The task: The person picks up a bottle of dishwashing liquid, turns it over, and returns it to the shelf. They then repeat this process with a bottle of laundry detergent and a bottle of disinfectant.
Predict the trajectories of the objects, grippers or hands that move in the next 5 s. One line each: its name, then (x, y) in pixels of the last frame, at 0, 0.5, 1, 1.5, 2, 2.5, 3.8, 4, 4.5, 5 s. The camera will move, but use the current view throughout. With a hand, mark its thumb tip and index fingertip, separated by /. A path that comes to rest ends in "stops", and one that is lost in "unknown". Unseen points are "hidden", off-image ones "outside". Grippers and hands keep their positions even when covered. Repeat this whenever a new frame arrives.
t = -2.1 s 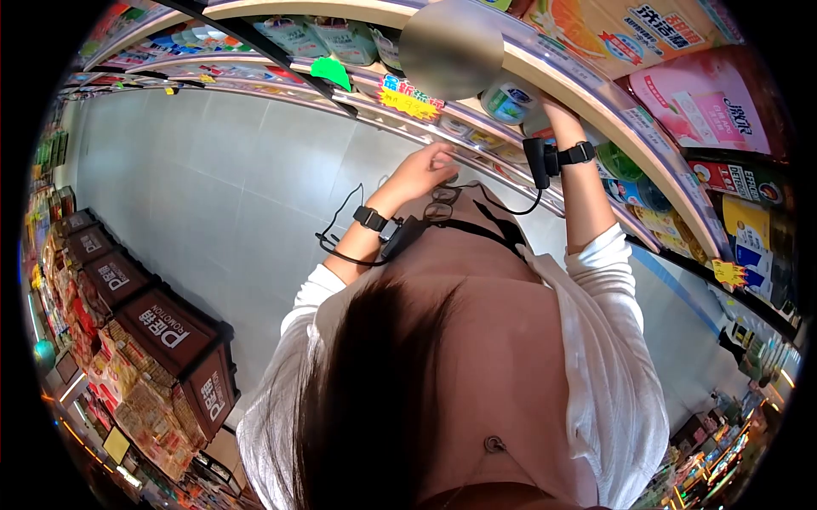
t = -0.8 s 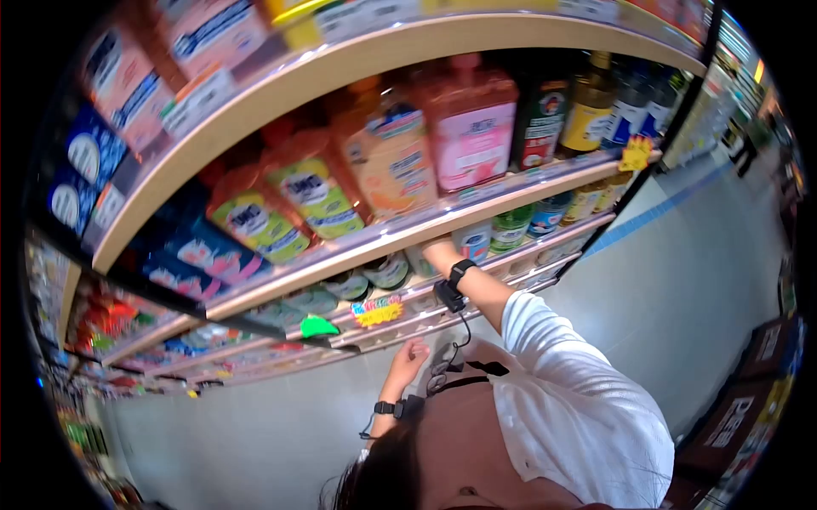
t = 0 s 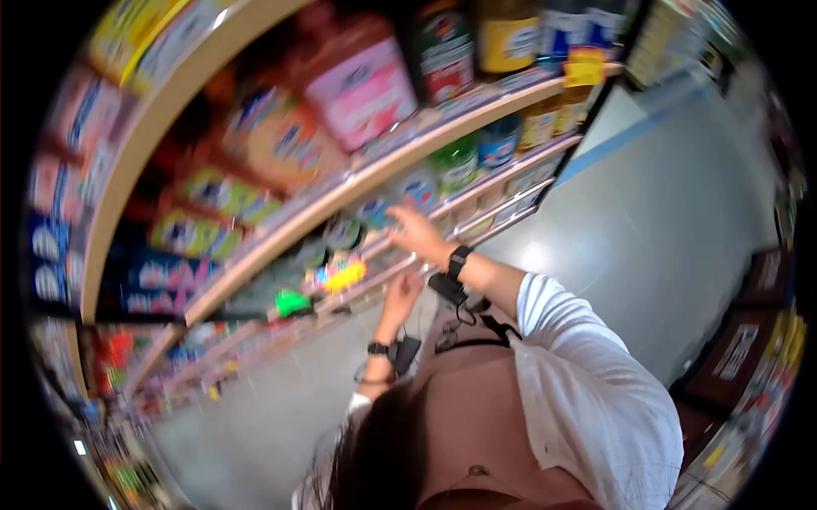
green dishwashing liquid pump bottle: (342, 233) (342, 233) (336, 233) (346, 226) (340, 232) (345, 232) (302, 307) (300, 313) (305, 312) (318, 315)
left hand: (421, 283)/(418, 274) (366, 344)/(363, 335) (314, 356)/(314, 347) (311, 350)/(309, 341) (308, 353)/(307, 345) (299, 364)/(297, 356) (257, 366)/(280, 334) (250, 362)/(277, 340) (247, 353)/(280, 338) (277, 378)/(255, 342)
right hand: (388, 233)/(388, 209) (311, 241)/(318, 220) (298, 228)/(304, 207) (309, 209)/(314, 193) (301, 231)/(310, 213) (310, 245)/(318, 232) (213, 325)/(215, 314) (212, 322)/(219, 314) (225, 304)/(224, 297) (257, 306)/(256, 296)

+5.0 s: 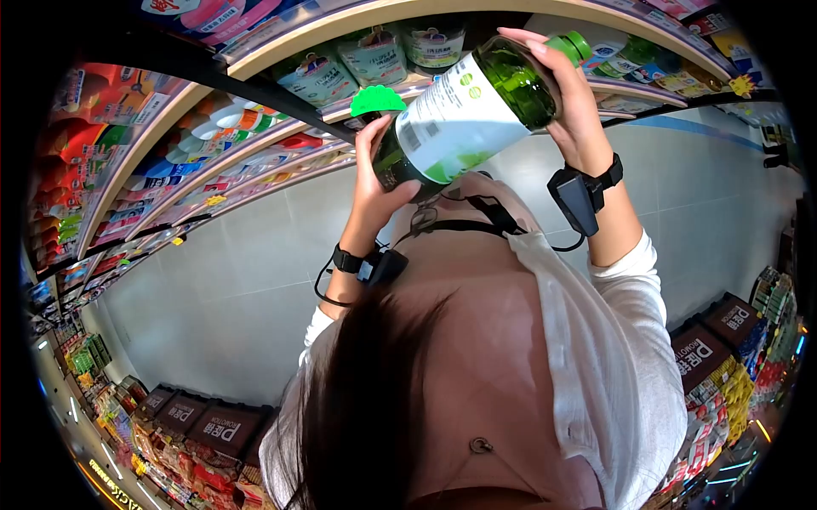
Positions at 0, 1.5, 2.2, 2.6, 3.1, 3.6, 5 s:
green dishwashing liquid pump bottle: (467, 119) (515, 45) (515, 38) (513, 37) (502, 38) (512, 33) hidden
left hand: (416, 185)/(384, 118) (514, 93)/(478, 50) (519, 65)/(489, 30) (518, 56)/(497, 20) (508, 49)/(493, 31) (498, 39)/(496, 20) (302, 235)/(296, 223)
right hand: (537, 44)/(505, 33) (519, 32)/(537, 21) (511, 22)/(530, 18) (500, 21)/(524, 13) (493, 15)/(504, 5) (499, 14)/(502, 1) (332, 132)/(335, 107)

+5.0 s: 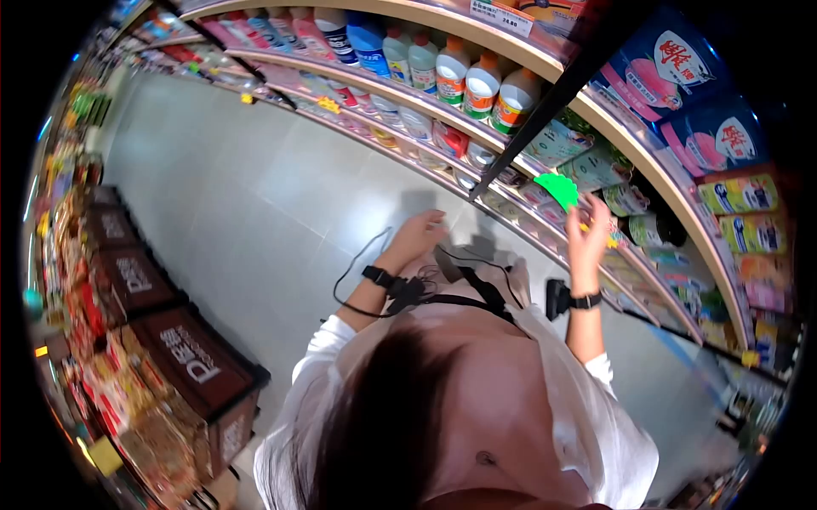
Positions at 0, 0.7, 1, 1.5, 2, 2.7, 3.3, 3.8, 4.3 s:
white disinfectant bottle with yellow band: (514, 102) (514, 102) (506, 103) (502, 100) (506, 97) (454, 131) (435, 115) (461, 130) (474, 116)
left hand: (446, 231)/(443, 216) (388, 171)/(392, 161) (407, 133)/(413, 126) (488, 80)/(492, 59) (494, 78)/(499, 74) (380, 151)/(436, 108) (370, 139)/(417, 119) (402, 160)/(448, 136) (444, 151)/(452, 108)
right hand: (573, 208)/(588, 196) (508, 71)/(521, 69) (513, 75)/(522, 76) (514, 75)/(525, 81) (506, 73)/(523, 76) (493, 59)/(496, 60) (478, 48)/(463, 41) (508, 67)/(474, 54) (470, 72)/(506, 71)

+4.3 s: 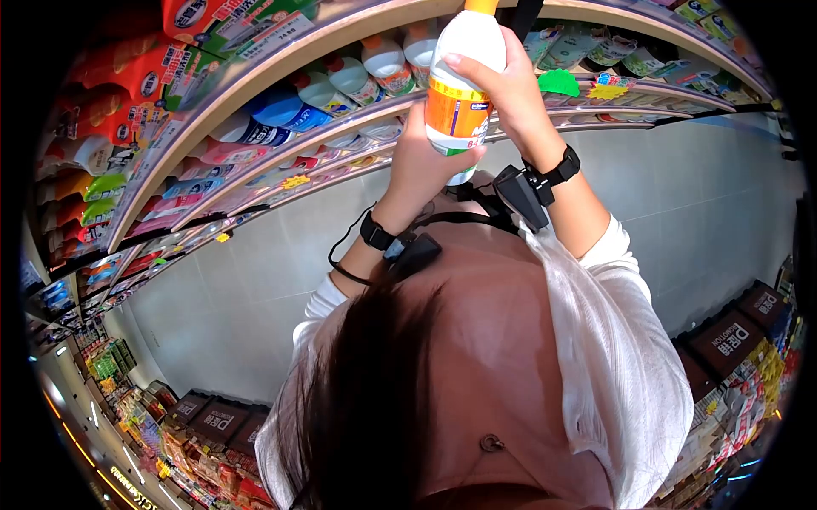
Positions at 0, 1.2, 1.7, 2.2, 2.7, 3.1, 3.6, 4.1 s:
white disinfectant bottle with yellow band: (463, 92) (462, 108) (482, 128) (477, 130) (476, 120) (480, 113) (473, 67) (457, 46)
left hand: (480, 150)/(444, 104) (478, 177)/(445, 123) (482, 217)/(467, 126) (476, 221)/(467, 129) (475, 208)/(465, 125) (469, 161)/(441, 111) (458, 128)/(436, 93) (433, 59)/(413, 33)
right hand: (449, 60)/(467, 29) (457, 82)/(466, 45) (512, 74)/(479, 45) (500, 86)/(480, 35) (496, 66)/(466, 40) (497, 64)/(490, 59) (474, 43)/(472, 35) (447, 25)/(457, 19)

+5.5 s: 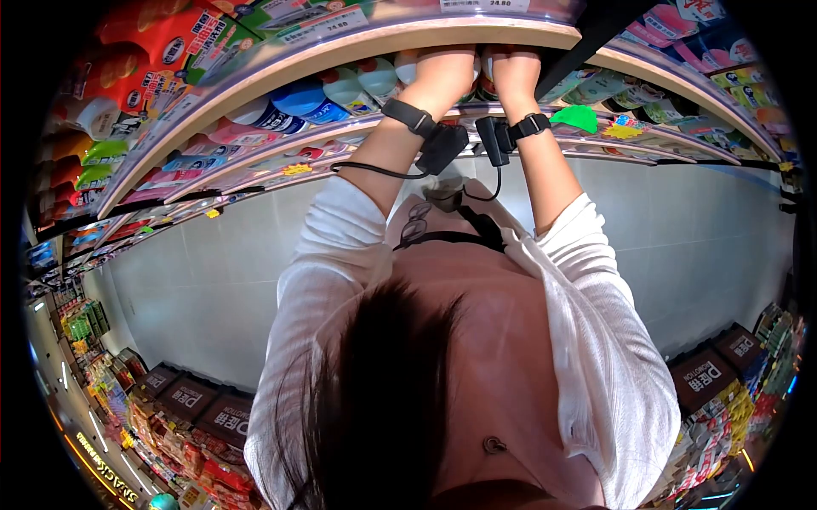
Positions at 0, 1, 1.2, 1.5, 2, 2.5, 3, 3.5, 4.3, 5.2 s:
white disinfectant bottle with yellow band: (488, 76) (505, 62) stops
white disinfectant bottle with orange-green label: (460, 72) (460, 72) (460, 72) (457, 77) (460, 78) (453, 96) (439, 155) (423, 171) (395, 189) (408, 171)
left hand: (470, 56)/(471, 43) (421, 170)/(407, 140) (397, 192)/(385, 169) (374, 203)/(366, 184) (389, 194)/(385, 177) (400, 182)/(384, 145) (425, 245)/(415, 146) (390, 268)/(433, 196) (301, 216)/(422, 218) (343, 226)/(388, 168)
right hand: (490, 40)/(498, 38) (452, 77)/(480, 47) (438, 54)/(453, 36) (448, 46)/(455, 40) (442, 67)/(458, 64) (446, 72)/(456, 68) (416, 71)/(402, 78) (431, 68)/(358, 97) (374, 86)/(318, 122) (391, 86)/(355, 103)

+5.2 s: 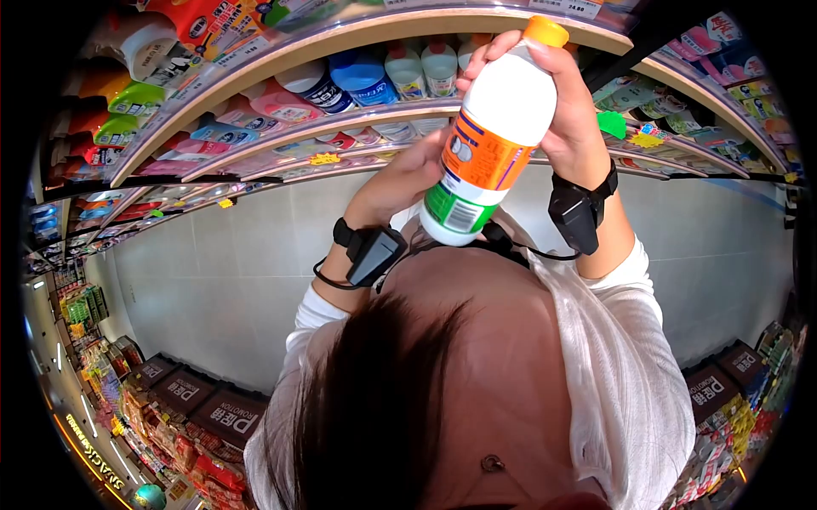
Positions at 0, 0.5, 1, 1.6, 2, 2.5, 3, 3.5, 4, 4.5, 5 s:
white disinfectant bottle with orange-green label: (494, 138) (499, 125) (497, 119) (505, 125) (527, 85) (517, 67) (517, 67) (517, 58) (517, 56) (516, 67) (525, 63)
left hand: (448, 170)/(475, 132) (498, 199)/(488, 129) (492, 190)/(468, 124) (498, 177)/(475, 122) (491, 167)/(475, 125) (489, 164)/(479, 133) (517, 84)/(507, 50) (516, 76)/(507, 75) (523, 73)/(515, 72) (501, 60)/(489, 51) (495, 42)/(485, 35)
right hand: (529, 44)/(489, 52) (524, 37)/(487, 45) (526, 55)/(506, 55) (530, 79)/(522, 75) (535, 67)/(543, 59) (508, 58)/(519, 56) (510, 51)/(520, 49) (503, 47)/(517, 57) (510, 46)/(518, 39) (515, 52)/(520, 37) (476, 75)/(493, 40)

